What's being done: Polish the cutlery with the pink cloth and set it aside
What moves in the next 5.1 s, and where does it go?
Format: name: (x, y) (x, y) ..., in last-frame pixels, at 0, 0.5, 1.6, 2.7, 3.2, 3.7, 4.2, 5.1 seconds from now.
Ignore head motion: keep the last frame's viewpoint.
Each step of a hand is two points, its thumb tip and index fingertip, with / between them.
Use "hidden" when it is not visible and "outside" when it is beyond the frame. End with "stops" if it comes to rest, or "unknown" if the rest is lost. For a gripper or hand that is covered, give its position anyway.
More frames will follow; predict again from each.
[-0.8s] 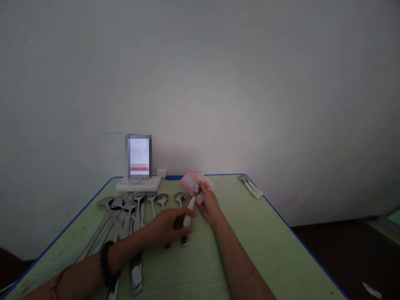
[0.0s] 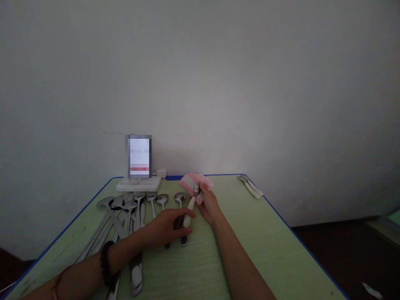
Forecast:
white-handled fork: (192, 203) (192, 203) (189, 195) (191, 201) (194, 204) (194, 200) (189, 194) (189, 192)
left hand: (190, 230)/(195, 218) (190, 230)/(195, 218) (188, 215)/(193, 209) (183, 207)/(189, 201) (184, 215)/(190, 209) (187, 227)/(197, 218) (186, 208)/(190, 204) (185, 206)/(190, 203)
right hand: (201, 181)/(197, 181) (201, 181)/(196, 182) (196, 183)/(191, 183) (199, 182)/(196, 182) (194, 187)/(194, 187) (198, 184)/(198, 184) (194, 185)/(191, 183) (205, 179)/(189, 178)

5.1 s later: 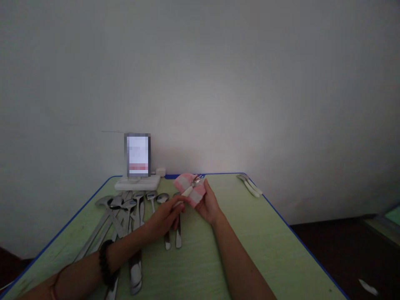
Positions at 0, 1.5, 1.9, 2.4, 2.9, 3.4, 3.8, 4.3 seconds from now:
white-handled fork: (188, 191) (191, 191) (196, 195) (193, 190) (194, 193) stops
pink striped cloth: (191, 188) (192, 184) (196, 183) (195, 185) (196, 183) (193, 184) stops
left hand: (184, 205)/(189, 202) (186, 210)/(191, 195) (187, 213)/(192, 197) (182, 204)/(191, 201) (185, 213)/(191, 207) (183, 209)/(187, 205) (184, 212)/(186, 209) (184, 212)/(190, 202)
right hand: (205, 178)/(189, 177) (197, 181)/(194, 180) (198, 182)/(197, 182) (198, 181)/(196, 180) (201, 178)/(196, 180) (199, 180)/(193, 179) (200, 179)/(195, 180) (198, 179)/(190, 183)

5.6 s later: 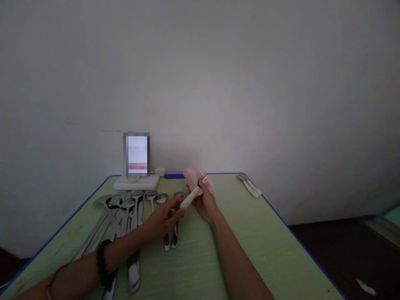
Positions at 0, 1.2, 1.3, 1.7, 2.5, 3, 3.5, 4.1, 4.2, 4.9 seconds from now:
white-handled fork: (195, 192) (191, 193) (187, 191) (185, 188) (190, 191) (190, 192) (191, 191) (191, 188) (192, 189) (189, 191)
pink striped cloth: (196, 181) (195, 183) (190, 186) (188, 181) (191, 184) (189, 186) (195, 183) (198, 183) (199, 182) (195, 186)
left hand: (184, 209)/(188, 201) (184, 204)/(187, 198) (183, 203)/(186, 198) (180, 198)/(184, 200) (182, 204)/(184, 202) (185, 202)/(178, 204) (184, 201)/(186, 198) (185, 205)/(187, 195) (184, 205)/(188, 195) (179, 203)/(185, 193)
right hand: (199, 179)/(192, 183) (206, 177)/(197, 176) (203, 177)/(193, 177) (199, 173)/(189, 174) (207, 176)/(194, 175) (203, 176)/(191, 176) (197, 183)/(197, 179) (202, 180)/(201, 174) (203, 179)/(202, 174) (195, 184)/(195, 179)

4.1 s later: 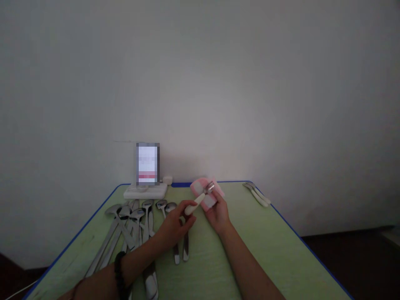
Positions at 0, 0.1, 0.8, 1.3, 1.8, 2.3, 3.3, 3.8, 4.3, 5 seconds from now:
pink striped cloth: (206, 193) (207, 192) (204, 196) (205, 195) (205, 196) (201, 192) (196, 193) (198, 190) (198, 195) (201, 195)
left hand: (194, 216)/(196, 206) (194, 216)/(196, 206) (190, 214)/(194, 204) (187, 204)/(188, 201) (193, 212)/(194, 210) (194, 214)/(191, 222) (197, 221)/(197, 223) (191, 208)/(192, 218) (193, 215)/(189, 224) (187, 202)/(186, 207)
right hand: (211, 189)/(209, 184) (211, 189)/(210, 183) (204, 194)/(203, 189) (205, 193)/(205, 189) (207, 191)/(205, 186) (205, 191)/(196, 191) (203, 203)/(201, 199) (203, 203)/(203, 199) (202, 194)/(199, 191) (202, 193)/(199, 196)

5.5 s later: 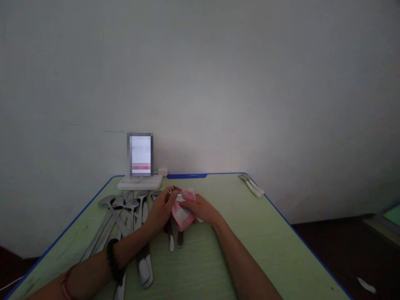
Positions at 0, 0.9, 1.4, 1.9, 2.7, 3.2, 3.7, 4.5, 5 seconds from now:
white-handled fork: (183, 203) (187, 184) (188, 186) (195, 192) (191, 191) (198, 197) (195, 192) (198, 198) (196, 192)
pink striped cloth: (184, 208) (192, 190) (189, 193) (197, 192) (191, 199) (204, 193) (203, 194) (203, 195) hidden
left hand: (178, 189)/(180, 189) (185, 196)/(184, 204) (186, 201)/(186, 208) (190, 207)/(188, 218) (187, 203)/(184, 217) (188, 209)/(182, 223) (186, 201)/(185, 215) (188, 207)/(184, 219) (183, 195)/(188, 213)
right hand: (181, 203)/(182, 210) (201, 183)/(196, 179) (192, 191)/(188, 188) (203, 180)/(198, 184) (192, 191)/(191, 187) (209, 177)/(205, 181) unknown

